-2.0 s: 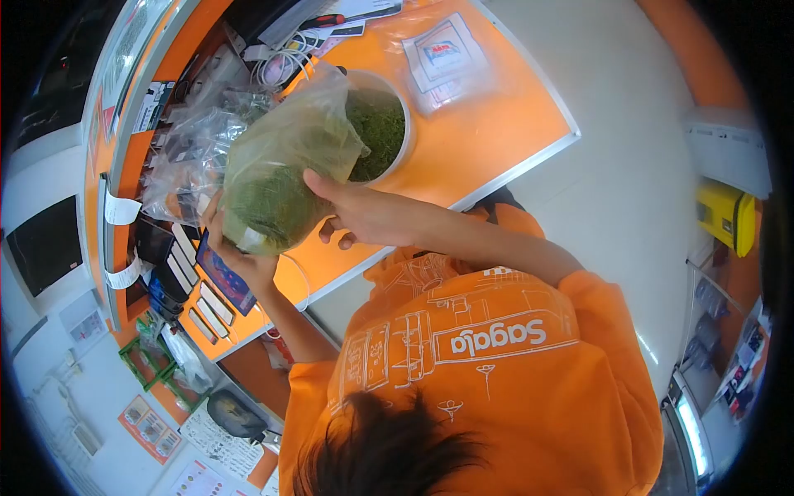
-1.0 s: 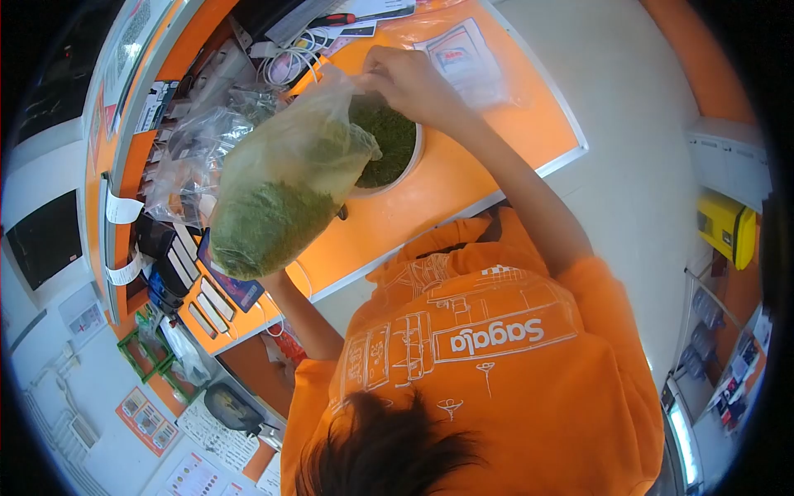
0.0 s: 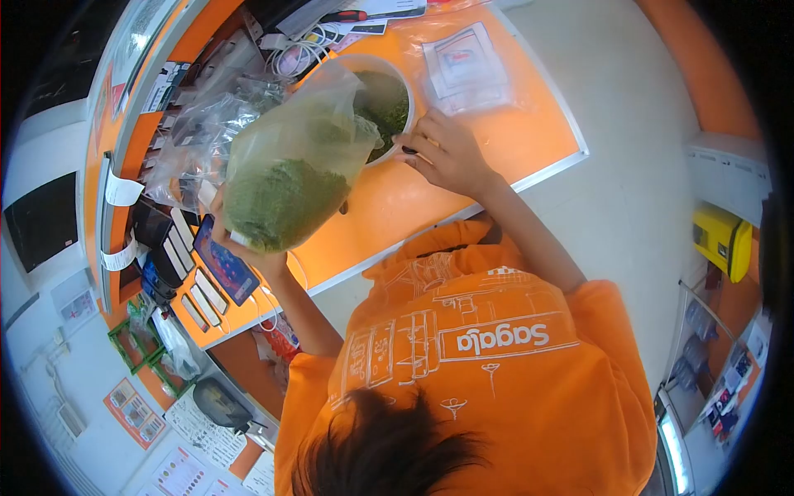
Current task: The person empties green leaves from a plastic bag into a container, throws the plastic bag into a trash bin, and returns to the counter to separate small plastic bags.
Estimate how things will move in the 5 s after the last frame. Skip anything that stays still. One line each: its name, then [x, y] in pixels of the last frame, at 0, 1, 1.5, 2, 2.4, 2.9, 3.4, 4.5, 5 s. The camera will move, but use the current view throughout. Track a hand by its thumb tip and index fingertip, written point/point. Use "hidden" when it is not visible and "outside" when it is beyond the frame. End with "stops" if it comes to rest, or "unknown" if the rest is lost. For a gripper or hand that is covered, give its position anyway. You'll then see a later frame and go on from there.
translucent plastic bag for green leaves: [295, 167] [352, 136] [315, 127] [316, 115] [310, 108] [291, 105] [280, 107] [285, 121] [291, 122]
dark metal spoon: [404, 148] hidden hidden hidden hidden hidden [409, 121] stops
left hand: [278, 208]/[231, 203] [347, 187]/[344, 154] [335, 180]/[338, 144] [324, 168]/[316, 130] [309, 162]/[301, 132] [311, 149]/[309, 127] [277, 131]/[269, 123] [256, 157]/[239, 154] [267, 154]/[247, 161]
right hand: [403, 159]/[400, 139] [407, 173]/[384, 118] [400, 188]/[383, 94] [413, 79]/[394, 41] [417, 36]/[384, 37] [361, 48]/[355, 47] [330, 99]/[334, 67] [311, 41]/[325, 30] [305, 44]/[318, 31]

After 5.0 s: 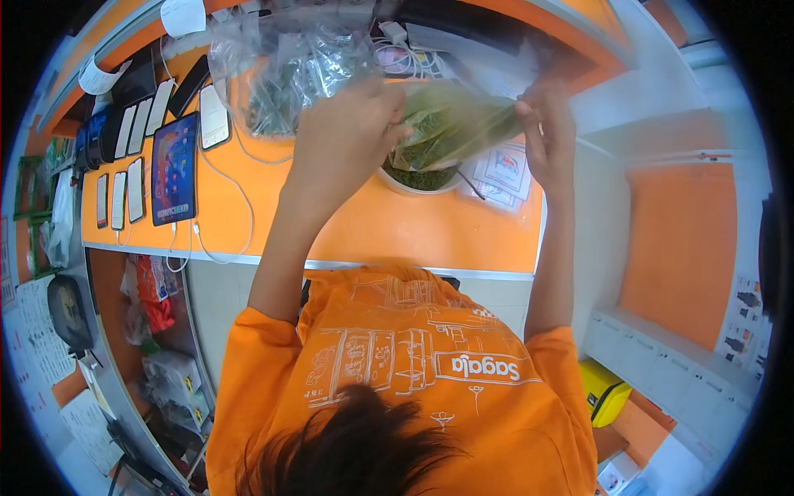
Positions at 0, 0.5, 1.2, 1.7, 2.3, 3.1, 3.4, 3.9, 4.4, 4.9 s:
translucent plastic bag for green leaves: [452, 126] [459, 132] [458, 127] [445, 127] [478, 128] [445, 114] [441, 114] [450, 112] [449, 114] [440, 102]
left hand: [403, 124]/[385, 113] [411, 127]/[387, 113] [417, 88]/[405, 80] [410, 84]/[400, 79] [492, 127]/[491, 109] [419, 161]/[410, 135] [418, 158]/[411, 145] [425, 149]/[408, 130] [393, 121]/[374, 98] [394, 131]/[387, 107]
right hand: [516, 101]/[524, 102] [525, 108]/[534, 107] [543, 105]/[552, 101] [527, 111]/[542, 101] [434, 146]/[462, 100] [453, 127]/[462, 102] [446, 139]/[449, 124] [473, 119]/[470, 99] [479, 117]/[480, 89] [458, 109]/[453, 93]

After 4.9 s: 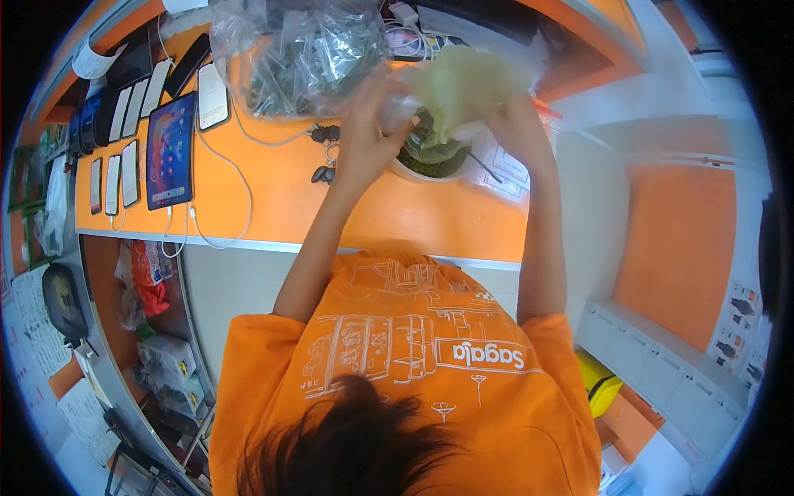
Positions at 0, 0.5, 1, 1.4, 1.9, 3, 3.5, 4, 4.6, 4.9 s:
translucent plastic bag for green leaves: [457, 89] [482, 93] [433, 86] [433, 82] [438, 70] [404, 61] [424, 83] [428, 84] [348, 59] [394, 93]
left hand: [407, 116]/[401, 91] [397, 121]/[389, 100] [398, 128]/[394, 111] [377, 127]/[374, 118] [391, 127]/[388, 115] [412, 96]/[396, 84] [420, 110]/[387, 86] [405, 97]/[377, 82] [367, 97]/[375, 84] [385, 100]/[366, 93]
right hand: [476, 97]/[471, 81] [504, 99]/[510, 86] [480, 97]/[482, 59] [478, 101]/[504, 80] [490, 92]/[508, 64] [510, 80]/[517, 38] [467, 96]/[473, 82] [496, 89]/[500, 79] [578, 132]/[572, 121] [565, 150]/[562, 143]

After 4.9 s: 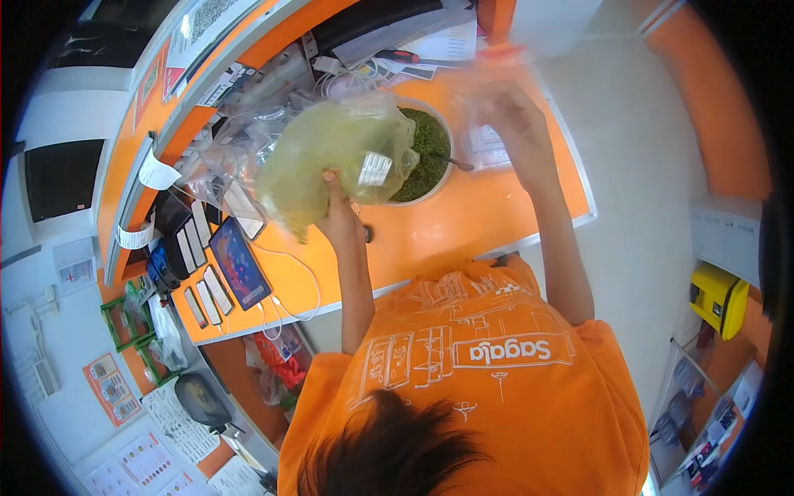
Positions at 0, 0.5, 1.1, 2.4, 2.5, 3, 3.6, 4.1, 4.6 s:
translucent plastic bag for green leaves: [333, 159] [273, 165] [537, 78] hidden hidden hidden hidden [732, 332] [741, 320]
left hand: [325, 173]/[316, 172] [306, 179]/[312, 171] [523, 125]/[530, 110] unknown
right hand: [482, 106]/[479, 99] [534, 176]/[532, 167] [616, 335]/[613, 332] [680, 371]/[678, 372] [655, 379]/[654, 381] [650, 381]/[647, 382] [692, 373]/[689, 375] [681, 396]/[677, 397] [689, 394]/[686, 394]

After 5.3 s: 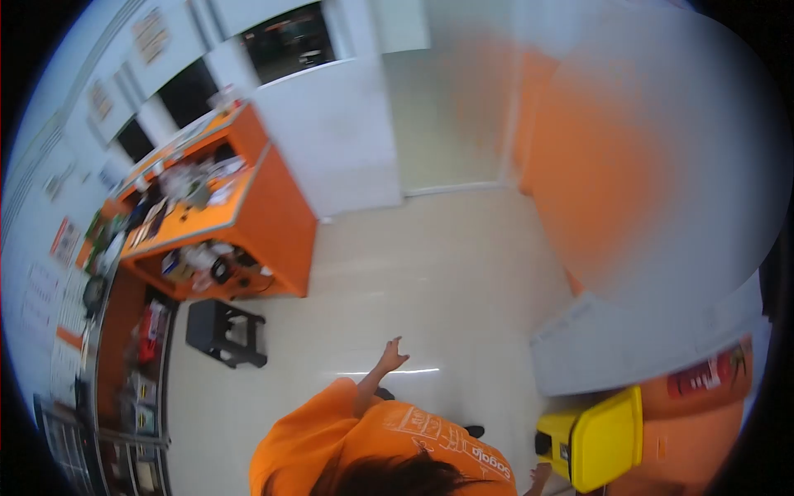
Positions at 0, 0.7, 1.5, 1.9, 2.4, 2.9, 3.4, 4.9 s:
clear zip bag with red seal: [223, 192] [223, 192] [227, 191] [235, 197] [233, 199] [194, 186] [200, 185] [221, 206]
left hand: [410, 358]/[401, 336] [152, 323]/[141, 322] [129, 198]/[124, 190] [127, 220]/[121, 215] [165, 235]/[168, 239] [195, 180]/[199, 185] [192, 180]/[193, 184] [213, 202]/[213, 206]
right hand: [540, 463]/[540, 465] [284, 264]/[277, 259] [237, 181]/[244, 171] [240, 194]/[248, 187] [245, 179]/[247, 178] [193, 185]/[197, 184] [210, 177]/[210, 176] [212, 199]/[218, 195]

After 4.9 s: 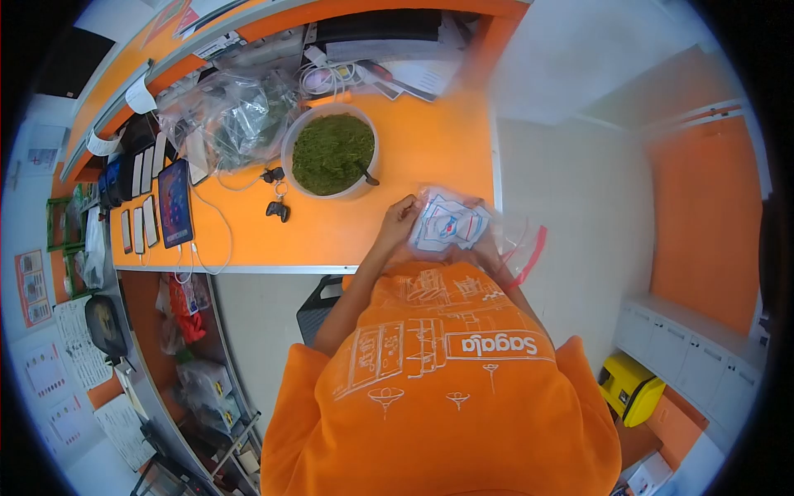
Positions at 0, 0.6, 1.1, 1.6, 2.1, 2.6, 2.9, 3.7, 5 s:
clear zip bag with red seal: [474, 233] [472, 219] [463, 145] stops
pack of small plastic bags: [454, 223] [449, 214] [589, 191] [460, 200] [402, 301] [361, 320] [328, 286] hidden [370, 309]
black plastic stool: [319, 310] [319, 310] [319, 310] [319, 310] [319, 310] [319, 310] [319, 310] hidden [347, 280]
left hand: [421, 203]/[421, 212] [406, 189]/[401, 193] [391, 175]/[385, 175] [419, 219]/[422, 199] [394, 303]/[392, 298] [359, 320]/[359, 312] [318, 267]/[325, 260] [366, 208]/[365, 204] [353, 255]/[353, 244]
right hand: [457, 225]/[462, 204] [478, 226]/[476, 220] [617, 226]/[616, 215] [509, 207]/[514, 200] [425, 303]/[408, 290] [379, 312]/[376, 310] [349, 290]/[346, 287] [407, 306]/[409, 305] [384, 328]/[386, 329]

